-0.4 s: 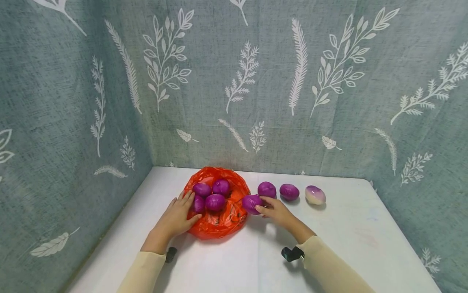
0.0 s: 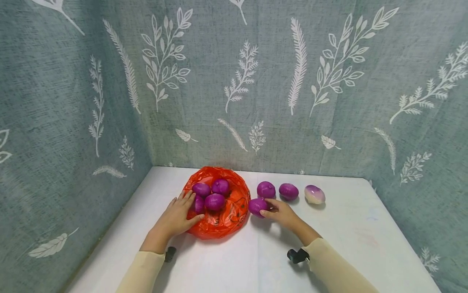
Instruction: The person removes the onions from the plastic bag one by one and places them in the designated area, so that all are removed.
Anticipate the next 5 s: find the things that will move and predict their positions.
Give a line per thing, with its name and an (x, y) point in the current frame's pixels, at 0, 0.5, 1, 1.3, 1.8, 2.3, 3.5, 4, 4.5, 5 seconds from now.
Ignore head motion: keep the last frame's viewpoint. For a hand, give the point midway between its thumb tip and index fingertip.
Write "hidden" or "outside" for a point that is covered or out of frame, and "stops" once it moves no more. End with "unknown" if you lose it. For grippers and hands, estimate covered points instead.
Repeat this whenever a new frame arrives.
purple onion: (259, 208) (263, 211) (266, 213) stops
right hand: (257, 205) (260, 209) (261, 211) (262, 212) (262, 211) (260, 201) (224, 192) (212, 192) (210, 192) (212, 197)

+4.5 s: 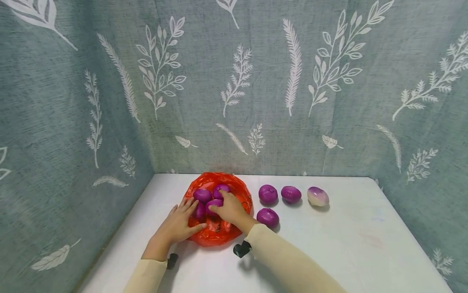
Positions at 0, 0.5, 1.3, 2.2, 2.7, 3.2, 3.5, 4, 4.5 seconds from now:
purple onion: (215, 208) (215, 207) (223, 206) (236, 200) (250, 196) (268, 196) (281, 198) (286, 204) (289, 213)
right hand: (210, 197) (212, 202) (218, 201) (233, 197) (247, 194) (265, 196) (277, 196) (284, 202) (287, 209)

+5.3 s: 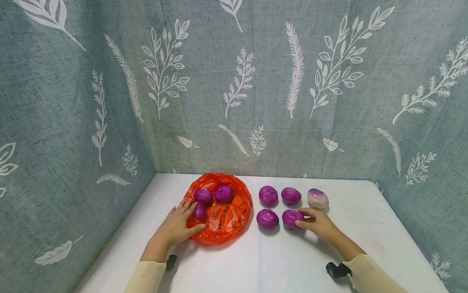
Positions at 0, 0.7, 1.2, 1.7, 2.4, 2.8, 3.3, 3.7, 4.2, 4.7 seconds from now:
purple onion: (200, 211) (200, 211) (200, 211) (200, 211) (198, 211) (210, 211) (205, 215) (207, 215) (210, 212) (217, 211)
right hand: (290, 215) (293, 214) (287, 205) (267, 202) (236, 206) (227, 208) (209, 208) (202, 213) (203, 209) (209, 208)

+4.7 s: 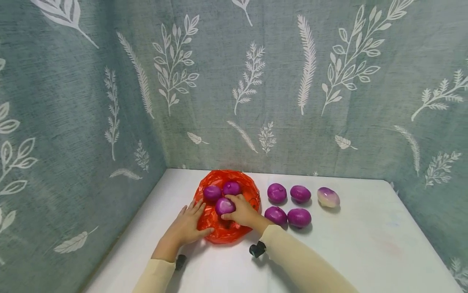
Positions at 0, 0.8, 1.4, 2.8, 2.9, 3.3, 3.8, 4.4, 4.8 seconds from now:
purple onion: (225, 208) (234, 203) (250, 201) (306, 204) (311, 205) (324, 208) (329, 212) (329, 219) (330, 220)
right hand: (218, 205) (228, 200) (244, 197) (301, 202) (306, 201) (320, 203) (326, 207) (325, 214) (326, 215)

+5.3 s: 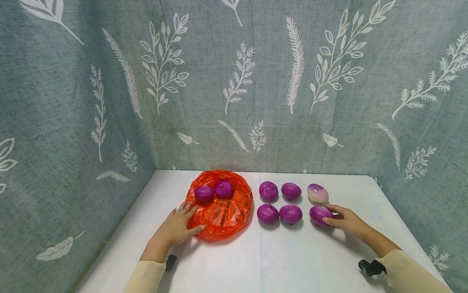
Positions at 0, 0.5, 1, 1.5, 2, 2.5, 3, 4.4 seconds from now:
right hand: (316, 212) (317, 209) (310, 196) (276, 192) (251, 194) (233, 192) (221, 190) (217, 192)

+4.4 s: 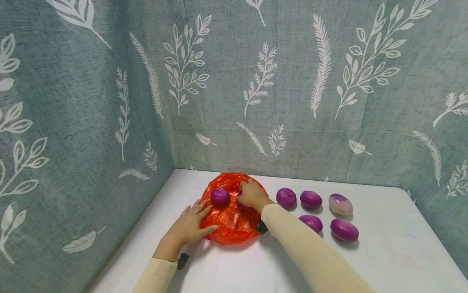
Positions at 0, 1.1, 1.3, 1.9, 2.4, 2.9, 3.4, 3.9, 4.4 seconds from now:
purple onion: (241, 198) (242, 198) (242, 199) (245, 200) (246, 201) (258, 205) (266, 214) (276, 225) (284, 236)
right hand: (233, 195) (236, 194) (235, 196) (239, 197) (242, 198) (254, 203) (263, 210) (273, 223) (279, 234)

